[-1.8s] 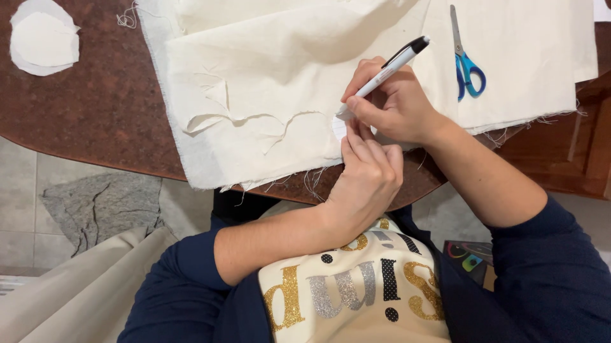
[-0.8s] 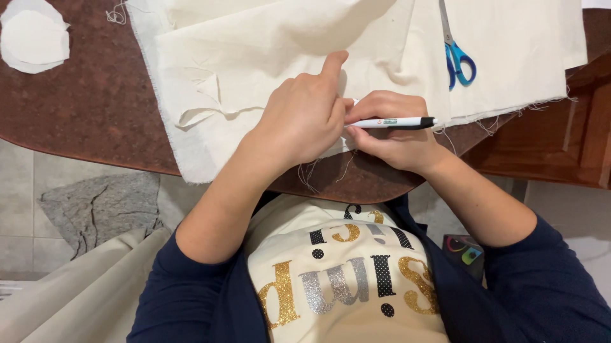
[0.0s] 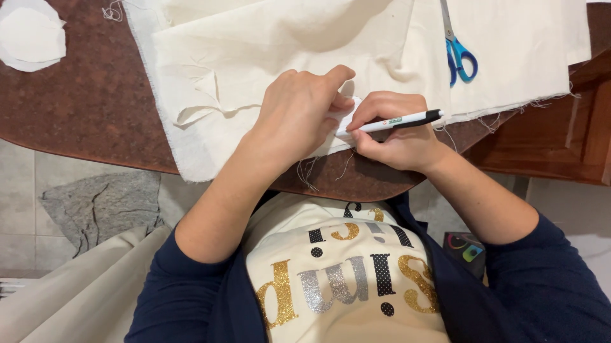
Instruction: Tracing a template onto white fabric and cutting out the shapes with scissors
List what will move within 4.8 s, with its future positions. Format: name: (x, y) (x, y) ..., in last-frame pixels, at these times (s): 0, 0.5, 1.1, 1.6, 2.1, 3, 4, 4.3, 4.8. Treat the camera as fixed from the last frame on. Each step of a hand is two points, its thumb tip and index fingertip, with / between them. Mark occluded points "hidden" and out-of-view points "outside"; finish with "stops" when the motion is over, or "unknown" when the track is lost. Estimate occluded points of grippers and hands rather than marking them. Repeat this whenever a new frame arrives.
white pen with black clip: (390, 124) (415, 127) (414, 128) (420, 125) (457, 81) (122, 91) stops
small rounded lined paper template: (347, 116) (347, 116) (347, 116) (347, 116) (360, 118) (49, 106) (90, 93) stops
blue-handled scissors: (453, 44) (453, 44) (453, 44) (453, 44) (453, 44) (453, 44) (519, 97) (430, 138) (451, 137)
large folded white fabric: (336, 38) (336, 38) (336, 38) (336, 38) (336, 38) (336, 38) (336, 38) outside outside
left hand: (328, 112)/(345, 82) (333, 124)/(343, 98) (335, 128)/(344, 101) (335, 131)/(345, 104) (344, 133)/(349, 123) (67, 152)/(77, 135) (334, 122)/(332, 125) (333, 133)/(331, 136) (364, 100)/(375, 68)
right hand: (352, 128)/(354, 131) (372, 131)/(372, 132) (371, 131)/(371, 133) (376, 128)/(378, 131) (423, 80)/(423, 78) (220, 39)/outside (484, 111)/(508, 111) (423, 156)/(417, 152) (433, 156)/(426, 150)

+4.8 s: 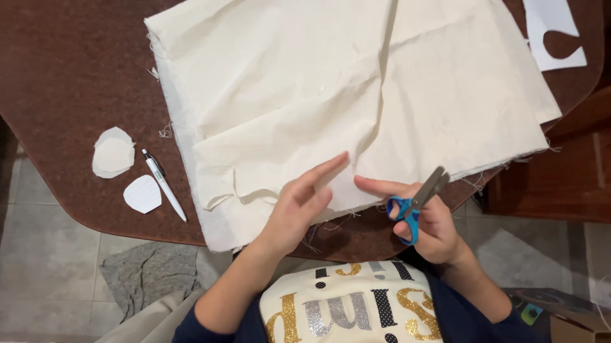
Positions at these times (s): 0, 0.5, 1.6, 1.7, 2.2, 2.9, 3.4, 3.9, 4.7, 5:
blue-handled scissors: (413, 205) (494, 188) (394, 195) (394, 195) (394, 194) (391, 191) (392, 193) (391, 192) (396, 189) (398, 189)
large folded white fabric: (339, 105) (337, 81) (322, 69) stops
left hand: (328, 186)/(343, 155) (382, 134)/(375, 84) (377, 132)/(376, 73) (379, 135)/(375, 76) (377, 138)/(377, 79) (378, 134)/(371, 77) (381, 138)/(372, 79) (381, 136)/(368, 75) (386, 143)/(379, 81) (389, 145)/(384, 84)
right hand: (392, 224)/(393, 217) (454, 202)/(450, 190) (393, 228)/(375, 209) (388, 223)/(378, 211) (388, 220)/(371, 193) (382, 216)/(378, 219) (387, 219)/(379, 219) (382, 218)/(383, 224) (387, 214)/(385, 224) (389, 213)/(387, 225)

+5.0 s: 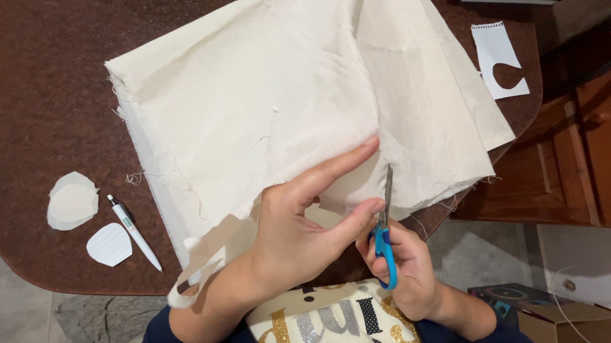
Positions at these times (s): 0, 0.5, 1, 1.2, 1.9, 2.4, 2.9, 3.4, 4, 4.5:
blue-handled scissors: (384, 229) (388, 228) (388, 228) (387, 227) (386, 232) (386, 230) (388, 229) (387, 230) (394, 238) (399, 227)
left hand: (378, 200)/(370, 144) (380, 204)/(374, 148) (379, 209)/(378, 153) (378, 208)/(375, 151) (382, 213)/(373, 152) (372, 204)/(363, 143) (376, 208)/(367, 145) (374, 211)/(370, 149) (368, 218)/(376, 153) (376, 215)/(391, 146)
right hand: (379, 260)/(375, 266) (382, 259)/(376, 265) (384, 261)/(379, 268) (382, 257)/(382, 270) (382, 264)/(385, 274) (386, 267)/(380, 263) (384, 263)/(391, 268) (387, 265)/(389, 271) (397, 272)/(395, 271) (408, 262)/(401, 258)

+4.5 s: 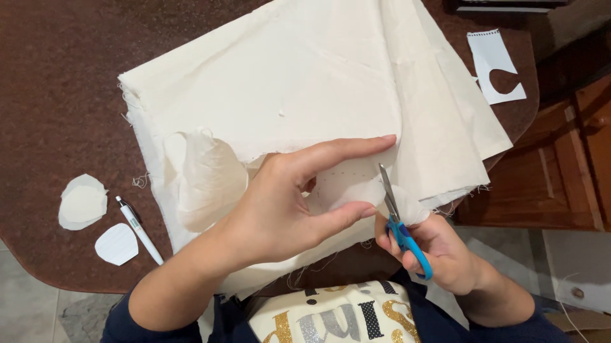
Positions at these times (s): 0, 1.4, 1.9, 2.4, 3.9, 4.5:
blue-handled scissors: (397, 223) (405, 213) (403, 210) (403, 207) (387, 204) (378, 195)
left hand: (373, 209)/(386, 143) (360, 219)/(387, 155) (361, 220)/(388, 157) (354, 214)/(373, 167) (353, 207)/(369, 175) (328, 216)/(272, 124)
right hand: (405, 256)/(399, 254) (423, 242)/(421, 240) (421, 239)/(423, 238) (422, 237)/(427, 234) (403, 233)/(421, 224) (393, 234)/(373, 229)

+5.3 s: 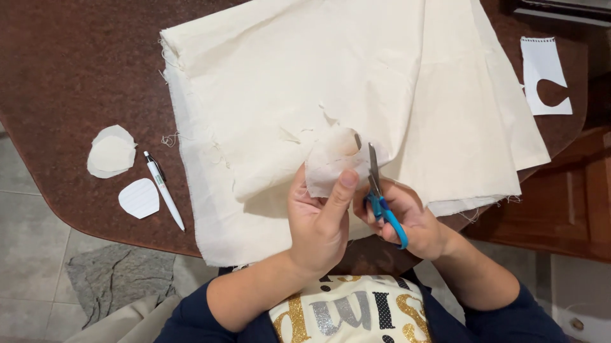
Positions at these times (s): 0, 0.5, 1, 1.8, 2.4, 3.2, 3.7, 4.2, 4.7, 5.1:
blue-handled scissors: (378, 197) (377, 195) (381, 198) (386, 205) (388, 198) (389, 198) (385, 206) (387, 198) (392, 200) (399, 204)
small white fabric piece: (339, 162) (338, 161) (336, 164) (320, 175) (332, 171) (332, 165) (325, 166) (336, 167) (337, 173) (336, 180)
left hand: (349, 172)/(345, 158) (354, 172)/(349, 175) (350, 173)/(340, 163) (345, 174)/(337, 161) (352, 183)/(339, 172) (336, 184)/(329, 176) (343, 172)/(346, 156) (348, 175)/(346, 171) (350, 180)/(347, 181) (351, 185)/(349, 185)
right hand: (380, 234)/(367, 220) (381, 230)/(363, 211) (387, 234)/(377, 225) (387, 240)/(390, 230) (395, 239)/(387, 217) (394, 233)/(395, 224) (393, 237)/(398, 228) (400, 232)/(390, 220) (408, 236)/(401, 220) (412, 236)/(419, 223)

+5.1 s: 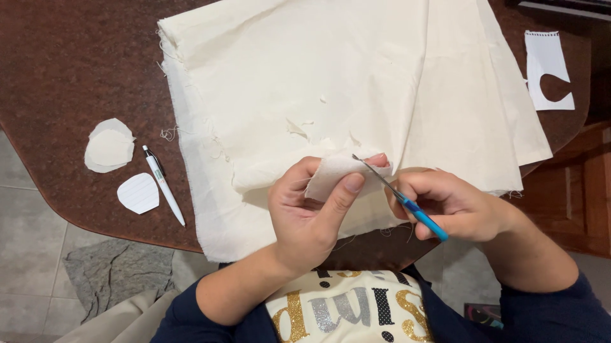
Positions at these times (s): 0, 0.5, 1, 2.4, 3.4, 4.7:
small white fabric piece: (341, 174) (347, 167) (348, 166) (349, 176) (353, 181) (357, 182)
left hand: (356, 179)/(354, 180) (360, 177)/(323, 113) (362, 177)/(327, 107) (360, 189)/(352, 184) (359, 193)/(355, 185) (363, 195)/(356, 188)
right hand: (417, 231)/(424, 218) (417, 230)/(420, 215) (423, 228)/(441, 209) (420, 243)/(418, 223) (416, 244)/(415, 225) (412, 244)/(419, 226)

